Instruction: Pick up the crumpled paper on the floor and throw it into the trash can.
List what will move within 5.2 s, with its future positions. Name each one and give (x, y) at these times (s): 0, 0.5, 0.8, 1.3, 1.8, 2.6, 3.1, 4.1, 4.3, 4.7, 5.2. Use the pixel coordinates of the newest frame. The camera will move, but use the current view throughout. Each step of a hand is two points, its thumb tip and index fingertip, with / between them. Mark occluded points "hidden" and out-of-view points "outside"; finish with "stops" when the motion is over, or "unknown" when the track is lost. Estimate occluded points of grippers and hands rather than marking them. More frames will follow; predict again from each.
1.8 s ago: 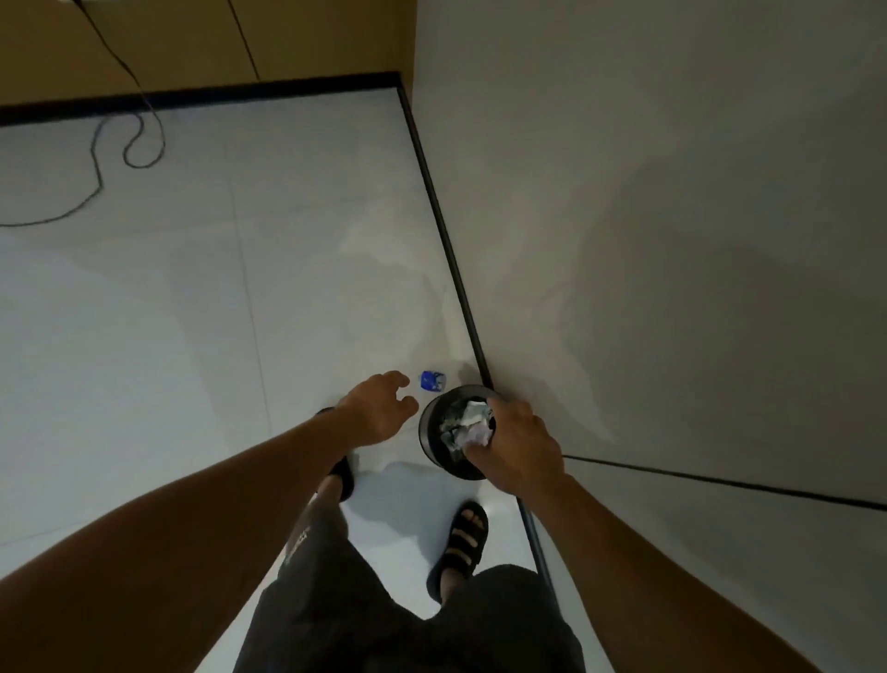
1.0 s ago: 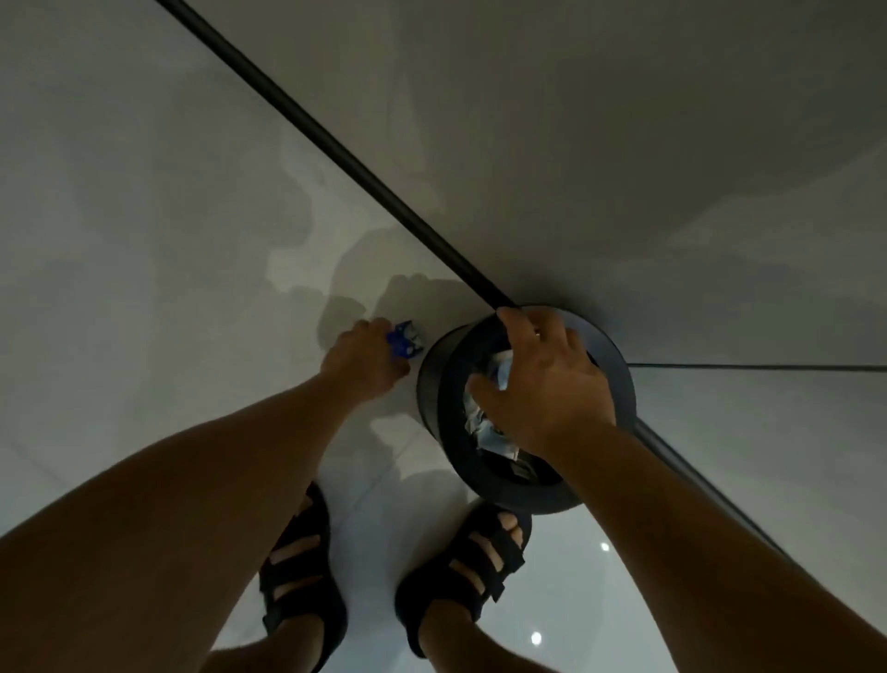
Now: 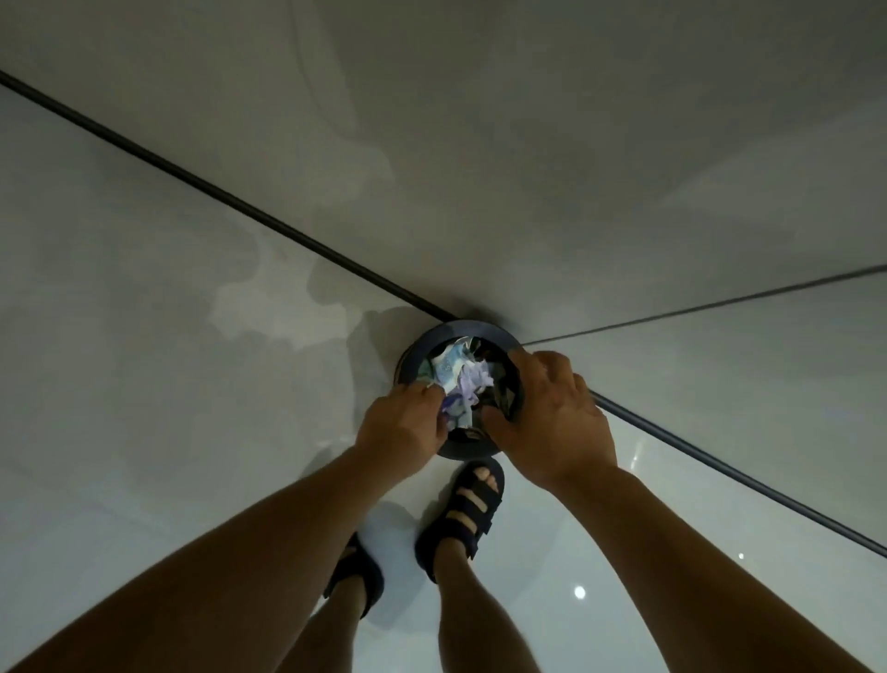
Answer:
left hand: (442, 415)/(432, 405) (459, 413)/(450, 375) (590, 501)/(588, 403) unknown
right hand: (483, 403)/(511, 349) (521, 446)/(558, 390) (647, 576)/(737, 475) unknown

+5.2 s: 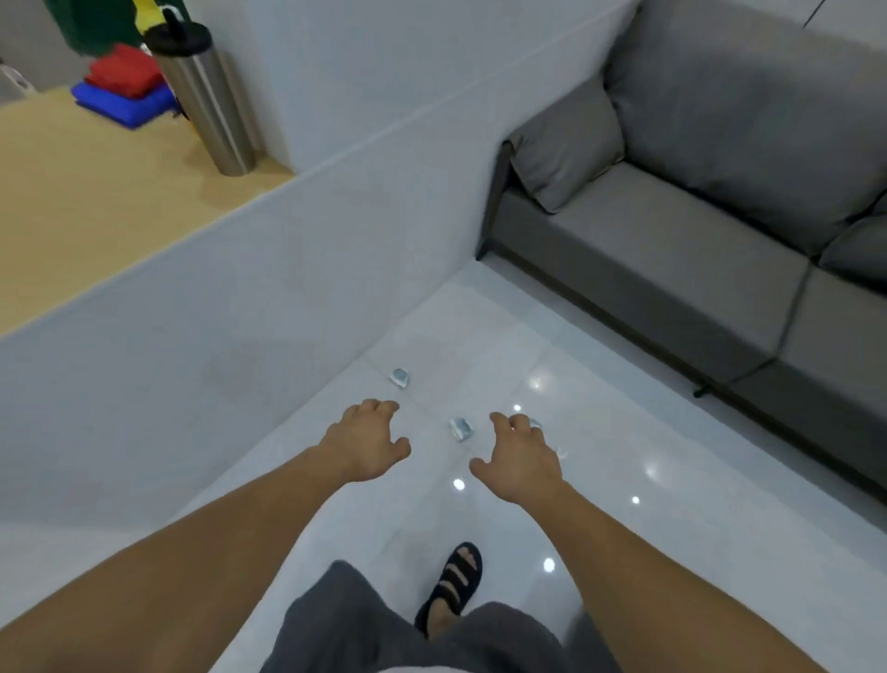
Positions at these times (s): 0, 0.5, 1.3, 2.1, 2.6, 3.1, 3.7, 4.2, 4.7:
crushed blue and white paper cup: (460, 429) (460, 429) (460, 430) (371, 405) (390, 379) (467, 276) (542, 301) outside outside
crushed blue and white paper cup: (399, 377) (399, 377) (399, 377) (395, 379) (420, 364) (499, 268) (580, 361) outside hidden
left hand: (407, 438)/(392, 398) (431, 368)/(423, 354) (438, 416)/(432, 409) (364, 400)/(363, 393) (382, 376)/(381, 370) (461, 271)/(461, 263) (544, 292)/(561, 285) outside unknown
right hand: (472, 457)/(494, 412) (476, 396)/(492, 378) (463, 426)/(468, 423) (399, 389)/(391, 368) (416, 370)/(418, 353) (493, 269)/(506, 253) (565, 348)/(612, 354) outside unknown

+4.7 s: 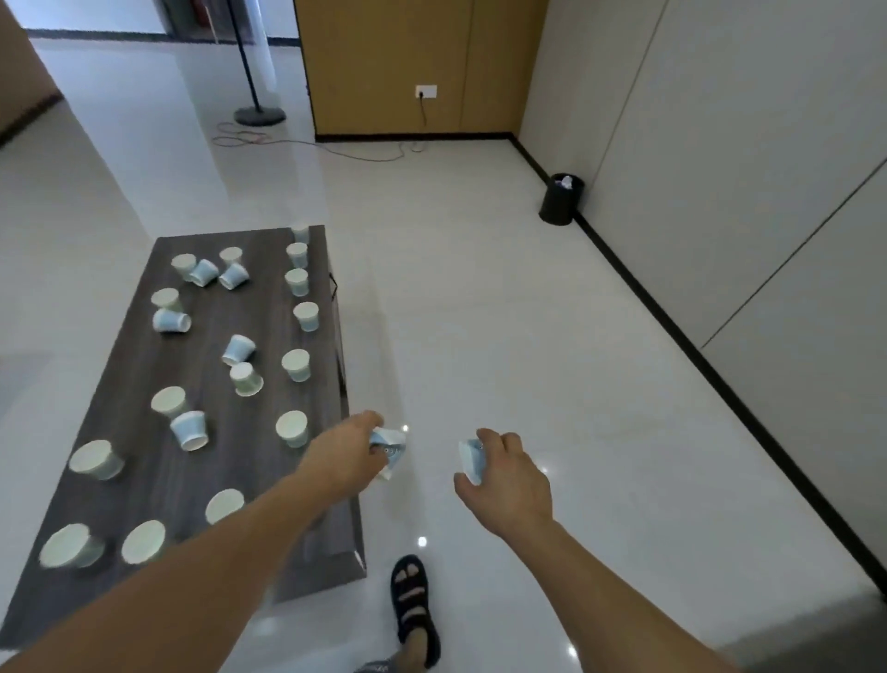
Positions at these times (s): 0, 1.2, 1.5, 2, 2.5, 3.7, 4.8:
crushed blue and white paper cup: (389, 448) (559, 184) (574, 142) (589, 109) (590, 97) (568, 171) hidden
crushed blue and white paper cup: (471, 459) (611, 192) (613, 147) (619, 113) (610, 102) (574, 171) hidden
left hand: (379, 445)/(379, 424) (558, 179)/(554, 174) (573, 136)/(572, 134) (587, 104)/(586, 102) (588, 94)/(587, 94) (568, 169)/(563, 173) (543, 86)/(529, 87)
right hand: (457, 470)/(477, 428) (605, 192)/(614, 185) (607, 147)/(617, 141) (614, 113)/(620, 109) (607, 102)/(611, 100) (570, 173)/(574, 173) (549, 87)/(540, 85)

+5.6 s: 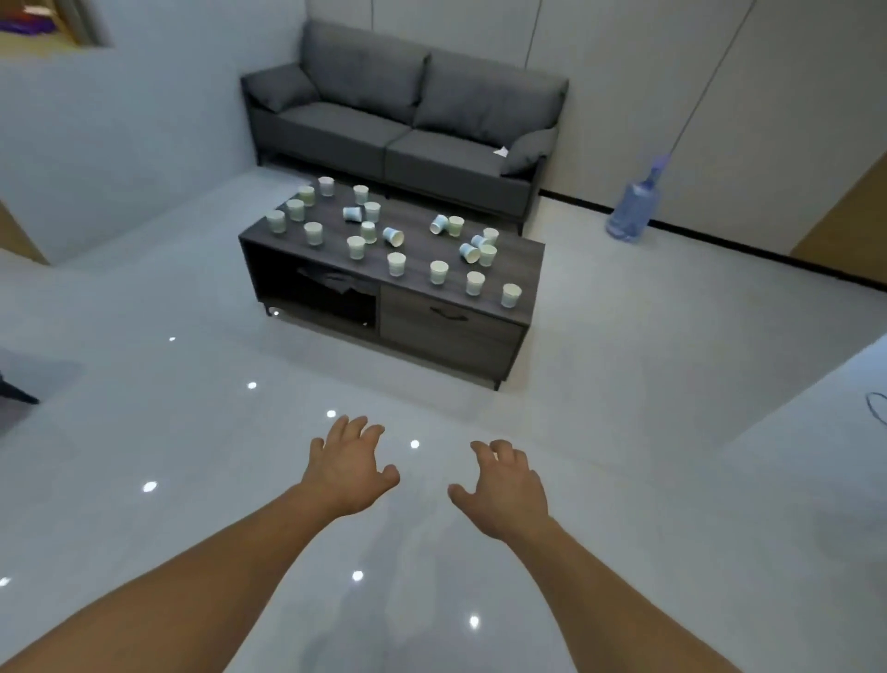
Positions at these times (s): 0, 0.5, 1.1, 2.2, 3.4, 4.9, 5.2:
left hand: (394, 462)/(379, 420) (286, 323)/(267, 303) (187, 228)/(168, 218) (105, 117)/(96, 110) (229, 86)/(234, 86) (289, 201)/(296, 202) (288, 196)/(295, 199)
right hand: (450, 481)/(475, 439) (338, 320)/(349, 295) (225, 226)/(237, 210) (141, 118)/(154, 111) (247, 97)/(261, 99) (291, 203)/(293, 202) (299, 204)/(306, 203)

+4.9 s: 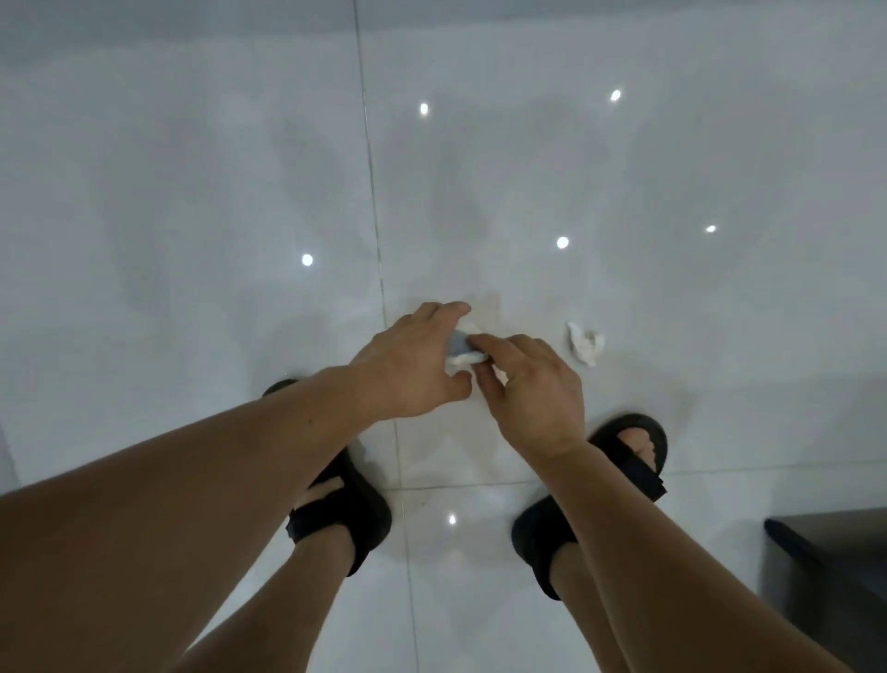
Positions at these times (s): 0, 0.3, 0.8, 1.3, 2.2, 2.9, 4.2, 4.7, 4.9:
small crumpled blue and white paper: (464, 350) (456, 351) (475, 331) hidden hidden hidden hidden hidden hidden
left hand: (471, 374)/(467, 297) (464, 369)/(466, 305) (482, 345)/(483, 289) unknown
right hand: (482, 364)/(480, 340) (543, 366)/(555, 314) (571, 358)/(583, 341) unknown

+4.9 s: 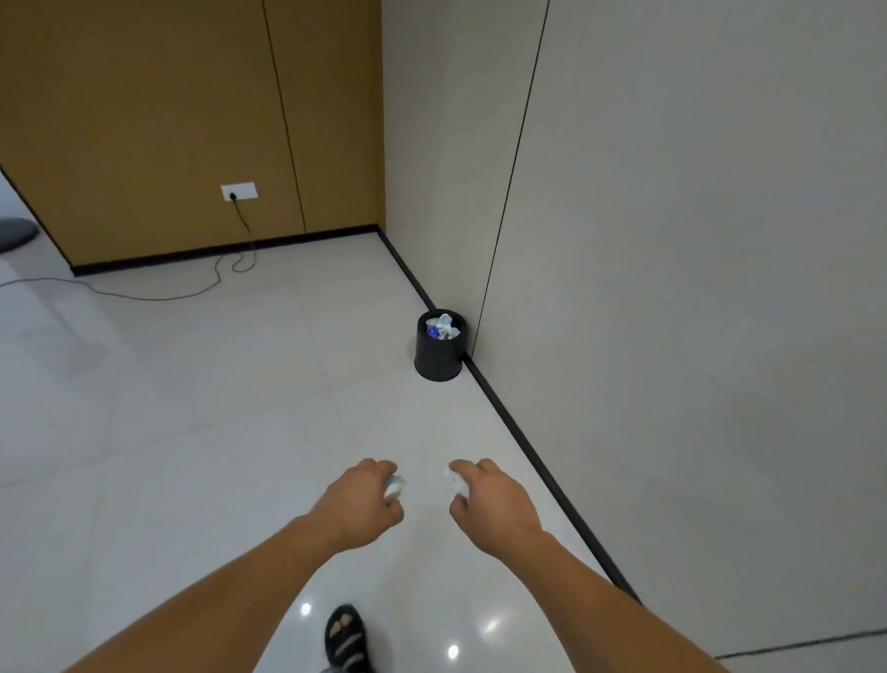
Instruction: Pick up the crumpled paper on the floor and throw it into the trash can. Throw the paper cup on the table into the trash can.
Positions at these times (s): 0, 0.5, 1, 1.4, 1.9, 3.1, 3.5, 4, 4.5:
small crumpled blue and white paper: (394, 487) (415, 304) (435, 240) (434, 244) (442, 310) hidden hidden hidden hidden
crumpled white tissue: (457, 482) (457, 316) (462, 245) (453, 241) (449, 303) hidden hidden hidden hidden
left hand: (397, 500)/(387, 494) (417, 310)/(415, 303) (438, 241)/(434, 239) (437, 241)/(433, 242) (442, 312)/(438, 305) (393, 217)/(365, 210) (347, 255)/(304, 258) (275, 434)/(206, 471) (24, 615)/outside
right hand: (459, 492)/(449, 463) (456, 318)/(453, 307) (461, 246)/(458, 240) (452, 240)/(451, 238) (449, 303)/(450, 301) (398, 207)/(390, 194) (354, 244)/(328, 231) (286, 393)/(236, 384) (40, 548)/outside

